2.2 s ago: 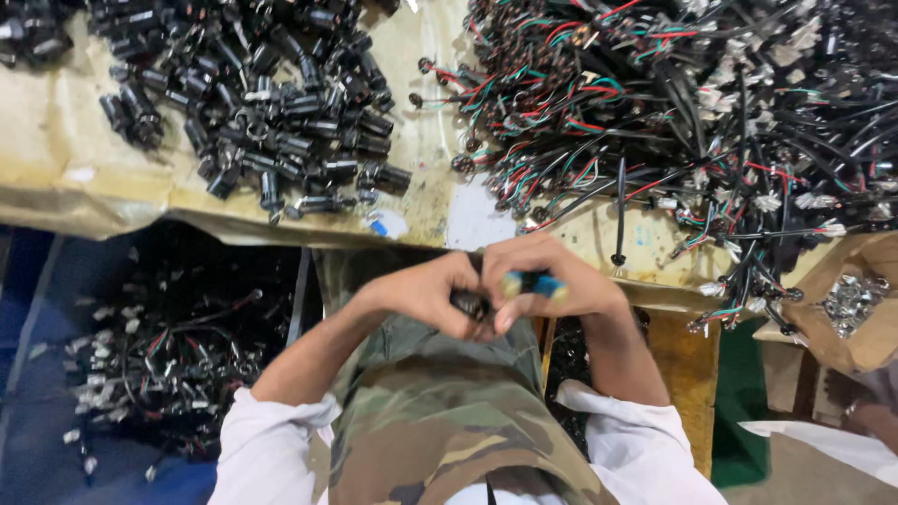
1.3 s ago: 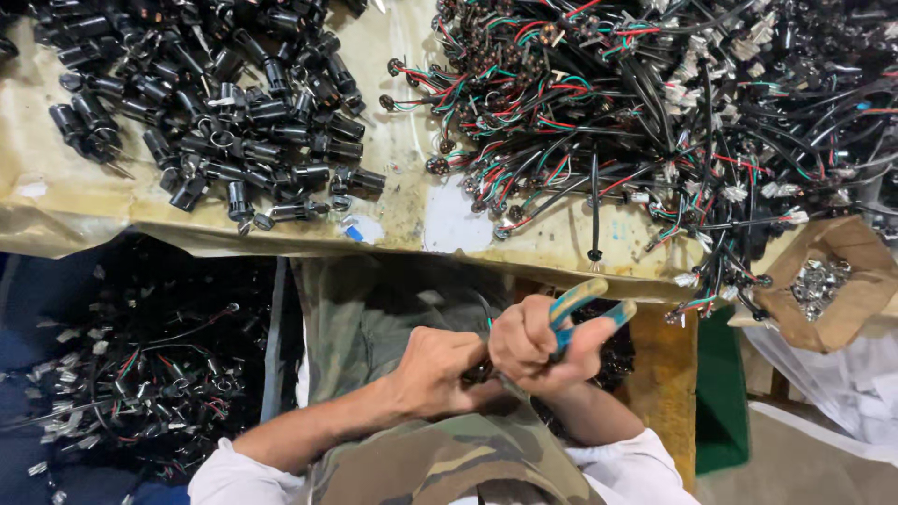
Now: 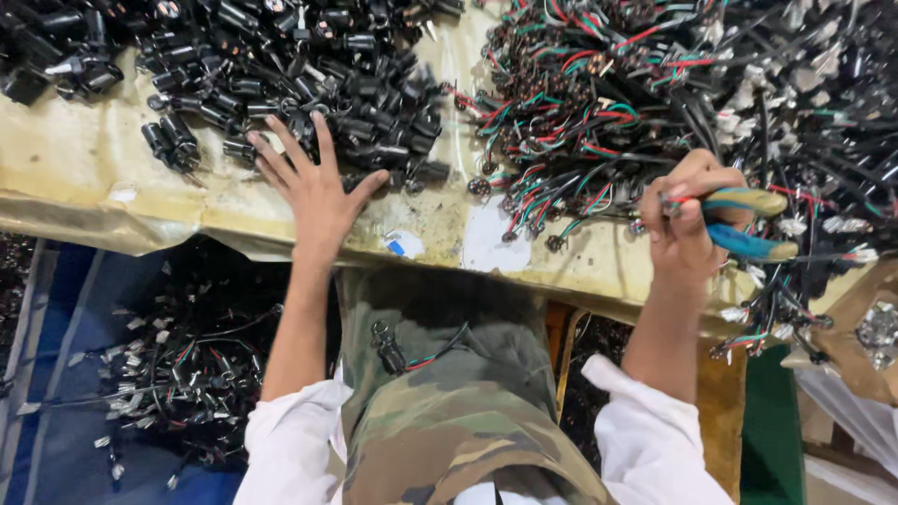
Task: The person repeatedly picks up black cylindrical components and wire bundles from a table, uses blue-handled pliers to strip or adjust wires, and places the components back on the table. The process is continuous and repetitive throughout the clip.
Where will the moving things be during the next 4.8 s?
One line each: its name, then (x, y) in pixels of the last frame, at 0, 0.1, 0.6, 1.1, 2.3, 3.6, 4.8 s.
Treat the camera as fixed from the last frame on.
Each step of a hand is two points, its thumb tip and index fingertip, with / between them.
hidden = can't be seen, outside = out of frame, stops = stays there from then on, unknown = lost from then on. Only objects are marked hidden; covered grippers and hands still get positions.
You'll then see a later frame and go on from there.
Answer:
blue-handled pliers: (732, 224) (704, 246) (613, 231) (670, 241) (503, 264) (604, 351) (548, 243)
black lock cylinder: (389, 352) (389, 352) (402, 347) (420, 353) (420, 353) hidden hidden
black cable with colored wires: (441, 351) (441, 351) (489, 331) (487, 382) (487, 382) hidden hidden
black lock cylinder: hidden hidden hidden hidden (448, 253) (493, 360) (404, 353)
black cable with colored wires: (786, 255) (771, 258) (692, 211) (607, 219) hidden (522, 268) (481, 362)
left hand: (386, 179)/(316, 120) (406, 196)/(356, 168) (491, 350)/(495, 324) (291, 212)/(224, 178) (468, 275)/(476, 252) (531, 379)/(520, 359) (418, 149)/(433, 127)
right hand: (692, 209)/(687, 196) (641, 231)/(649, 215) (595, 221)/(614, 219) (632, 215)/(652, 220) (480, 273)/(495, 257) (594, 363)/(565, 367) (506, 239)/(522, 231)

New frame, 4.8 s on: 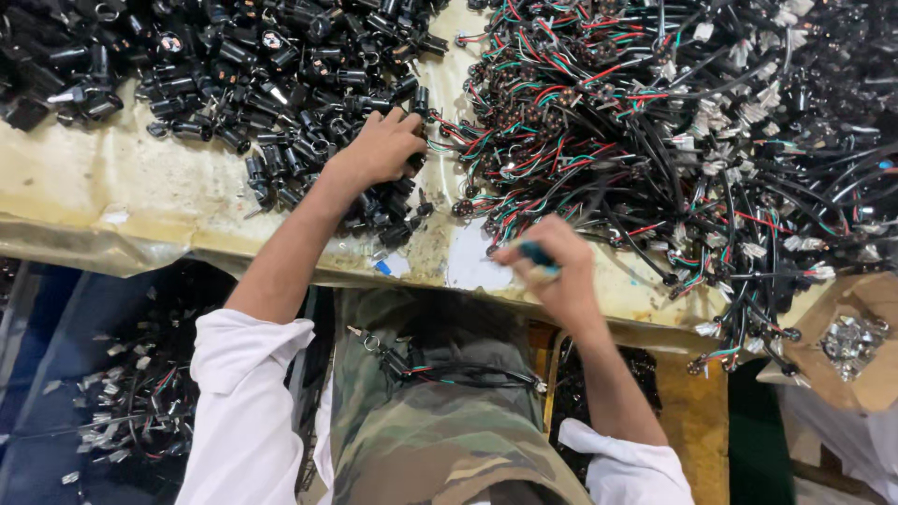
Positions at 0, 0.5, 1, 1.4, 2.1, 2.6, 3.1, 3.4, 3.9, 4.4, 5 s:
blue-handled pliers: (535, 260) (464, 246) (458, 250) (454, 252) (616, 316) (522, 296) (516, 314) (526, 343) (513, 342) (533, 368) (532, 325)
black lock cylinder: (414, 157) (441, 247) hidden hidden hidden hidden hidden hidden hidden hidden hidden
black lock cylinder: (422, 101) (422, 101) (422, 101) (423, 99) (453, 289) hidden hidden hidden hidden hidden hidden
black lock cylinder: hidden hidden hidden hidden hidden hidden (402, 111) (421, 185) (464, 338) (459, 353) (455, 335)
black cable with colored wires: hidden hidden hidden hidden (598, 227) (537, 251) (533, 237) (511, 261) (514, 271) (508, 282) (466, 279)
left hand: (408, 171)/(423, 150) (466, 262)/(466, 230) (886, 255)/outside (428, 111)/(414, 97) (473, 315)/(467, 282) (853, 138)/outside (410, 127)/(412, 101) (456, 214)/(441, 184) (485, 368)/(486, 344) (483, 364)/(484, 342) (488, 350)/(485, 335)
right hand: (495, 256)/(510, 248) (461, 263)/(464, 239) (450, 269)/(466, 237) (460, 260)/(462, 241) (549, 301)/(559, 293) (498, 290)/(505, 290) (483, 318)/(496, 312) (486, 336)/(499, 331) (505, 345)/(502, 330) (493, 357)/(501, 336) (517, 324)/(511, 316)

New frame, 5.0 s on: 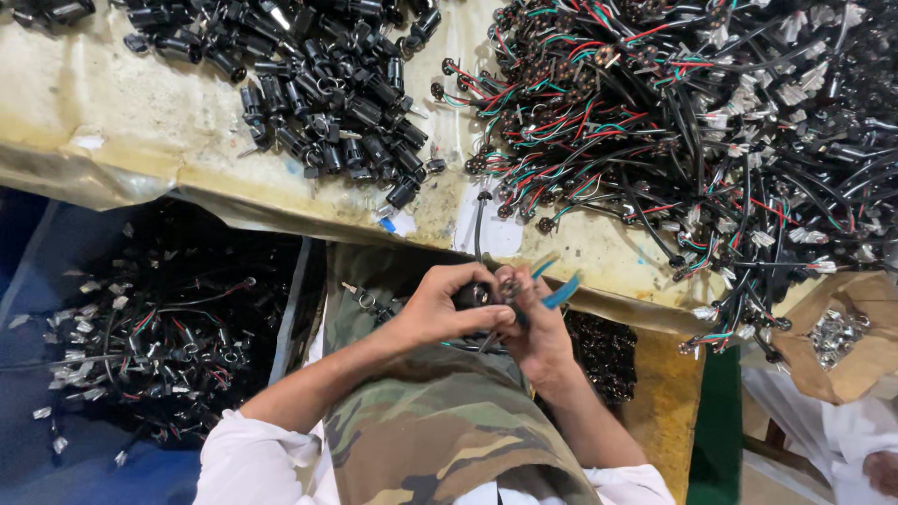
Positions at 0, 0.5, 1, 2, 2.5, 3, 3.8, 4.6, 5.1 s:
blue-handled pliers: (542, 290) (506, 333) (528, 313) (647, 146) (494, 228) (470, 235) (495, 230) (532, 321) (620, 366)
black lock cylinder: (473, 295) (464, 315) (472, 322) (398, 326) (372, 344) (372, 344) (372, 344) hidden hidden
black cable with colored wires: (478, 238) (510, 238) (461, 250) (474, 341) (466, 340) (466, 340) (466, 340) hidden hidden
black lock cylinder: (403, 194) (403, 194) (403, 194) (403, 194) (403, 173) (395, 223) hidden hidden hidden
black lock cylinder: hidden hidden hidden hidden hidden hidden (395, 190) (489, 329) (504, 372)
black cable with colored wires: hidden hidden hidden (687, 122) (546, 206) (556, 204) (572, 200) (503, 233) (552, 278)
left hand: (497, 313)/(494, 298) (481, 344)/(488, 323) (483, 335)/(477, 320) (413, 350)/(422, 318) (417, 198)/(406, 169) (393, 218)/(403, 213) (412, 208)/(410, 182) (494, 360)/(501, 347) (508, 402)/(499, 378)
right hand: (527, 288)/(520, 281) (497, 326)/(494, 306) (509, 328)/(514, 320) (581, 149)/(596, 149) (470, 245)/(487, 234) (480, 244)/(483, 224) (486, 238)/(502, 222) (513, 341)/(506, 323) (660, 407)/(585, 379)

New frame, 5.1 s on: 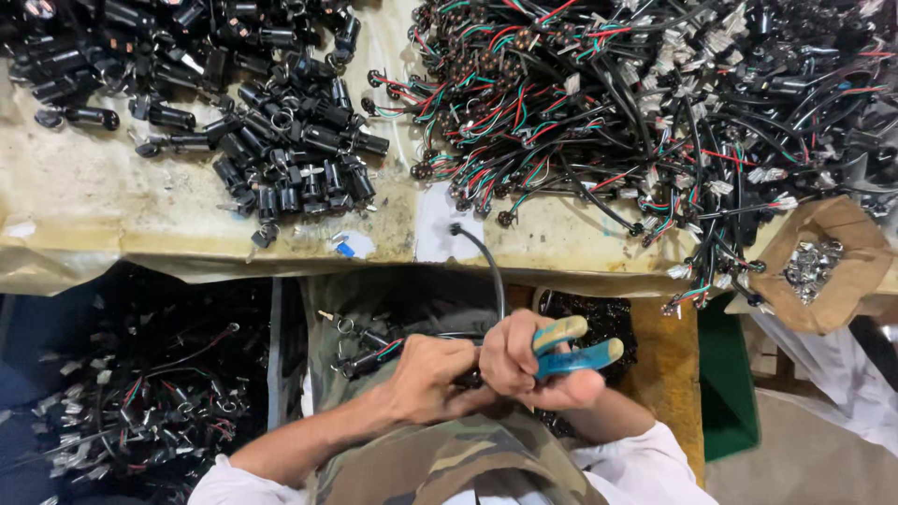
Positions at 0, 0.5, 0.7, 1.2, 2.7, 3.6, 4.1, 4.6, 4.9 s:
blue-handled pliers: (568, 351) (553, 156) (616, 123) (440, 200) (462, 305) (588, 304) (508, 165) (659, 160) (433, 227)
black lock cylinder: (470, 376) (358, 369) (361, 352) (346, 369) hidden hidden hidden hidden hidden
black cable with colored wires: (492, 274) (443, 352) (458, 349) (440, 345) hidden hidden hidden hidden hidden
black lock cylinder: hidden hidden (348, 182) (353, 182) (413, 332) (419, 398) (362, 360) (343, 382) (343, 382)
black cable with colored wires: hidden hidden (573, 102) (479, 180) (375, 260) (439, 327) (446, 358) (433, 361) (433, 361)
black lock cylinder: hidden hidden hidden hidden (340, 151) (340, 151) (340, 151) (350, 146) (364, 231)
black cable with colored wires: hidden hidden hidden hidden hidden hidden (575, 139) (600, 142) (506, 155)
left hand: (485, 402)/(471, 380) (389, 384)/(402, 369) (390, 364)/(400, 332) (338, 192)/(355, 164) (447, 357)/(427, 338) (431, 417)/(427, 397) (388, 351)/(402, 326) (376, 163)/(361, 125) (402, 245)/(382, 217)
right hand: (608, 387)/(541, 370) (532, 142)/(542, 131) (587, 105)/(597, 103) (415, 205)/(435, 206) (423, 322)/(427, 306) (551, 293)/(543, 312) (523, 184)/(520, 150) (599, 153)/(604, 149) (435, 245)/(426, 216)

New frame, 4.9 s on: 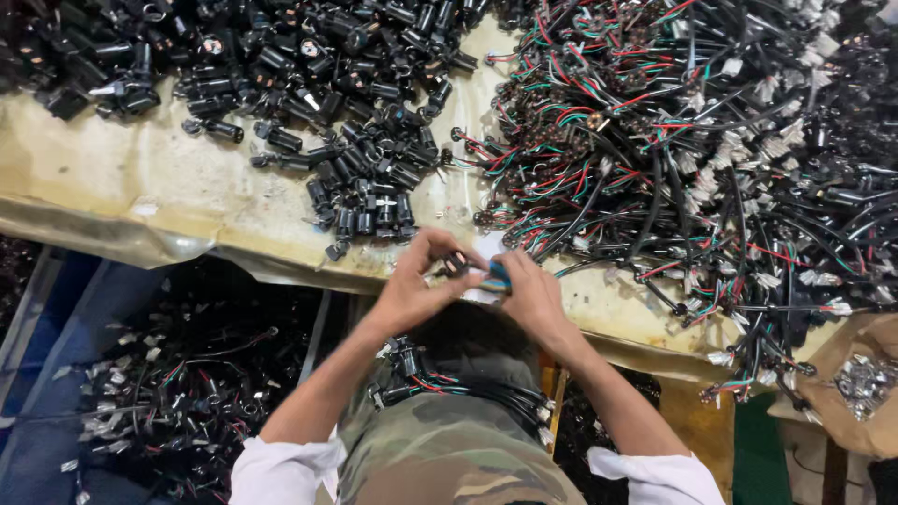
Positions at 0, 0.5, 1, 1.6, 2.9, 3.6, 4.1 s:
blue-handled pliers: (495, 275) (511, 276) (519, 330) (629, 356) (492, 281) (532, 344) (619, 398)
black lock cylinder: (455, 262) (470, 302) (475, 339) (513, 409) (390, 392) hidden hidden
black cable with colored wires: (578, 224) (552, 245) (533, 271) (507, 318) (470, 389) hidden hidden
black lock cylinder: hidden hidden hidden hidden (451, 264) (480, 351) (506, 407)
black cable with colored wires: hidden hidden hidden hidden (577, 266) (474, 275) (528, 309)
left hand: (476, 283)/(464, 255) (488, 323)/(491, 305) (496, 363)/(490, 340) (529, 424)/(509, 405) (459, 284)/(449, 250) (497, 375)/(490, 354) (529, 427)/(510, 403)
right hand: (494, 292)/(492, 263) (494, 296)/(507, 277) (485, 344)/(508, 323) (632, 352)/(593, 386) (501, 301)/(502, 273) (492, 357)/(498, 340) (627, 426)/(578, 419)

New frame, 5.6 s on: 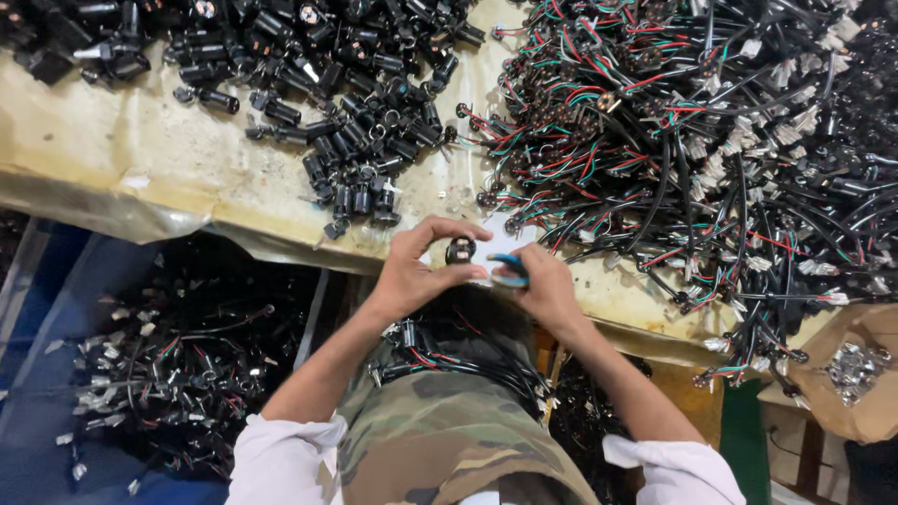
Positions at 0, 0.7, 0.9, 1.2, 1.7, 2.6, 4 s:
blue-handled pliers: (508, 269) (555, 298) (585, 311) (646, 328) (574, 234) (738, 180) (615, 203)
black lock cylinder: (460, 251) (505, 316) (507, 314) (529, 362) (467, 180) hidden hidden
black cable with colored wires: hidden (540, 254) (543, 268) (561, 292) (535, 190) (509, 380) (505, 374)
left hand: (480, 273)/(466, 239) (517, 334)/(516, 317) (526, 329)/(523, 312) (547, 376)/(539, 357) (502, 175)/(512, 155) (455, 381)/(487, 375) (435, 378)/(461, 363)
right hand: (501, 273)/(513, 257) (519, 299)/(530, 294) (542, 300)/(560, 295) (670, 336)/(611, 346) (561, 234)/(587, 229) (730, 175)/(733, 178) (592, 209)/(641, 198)

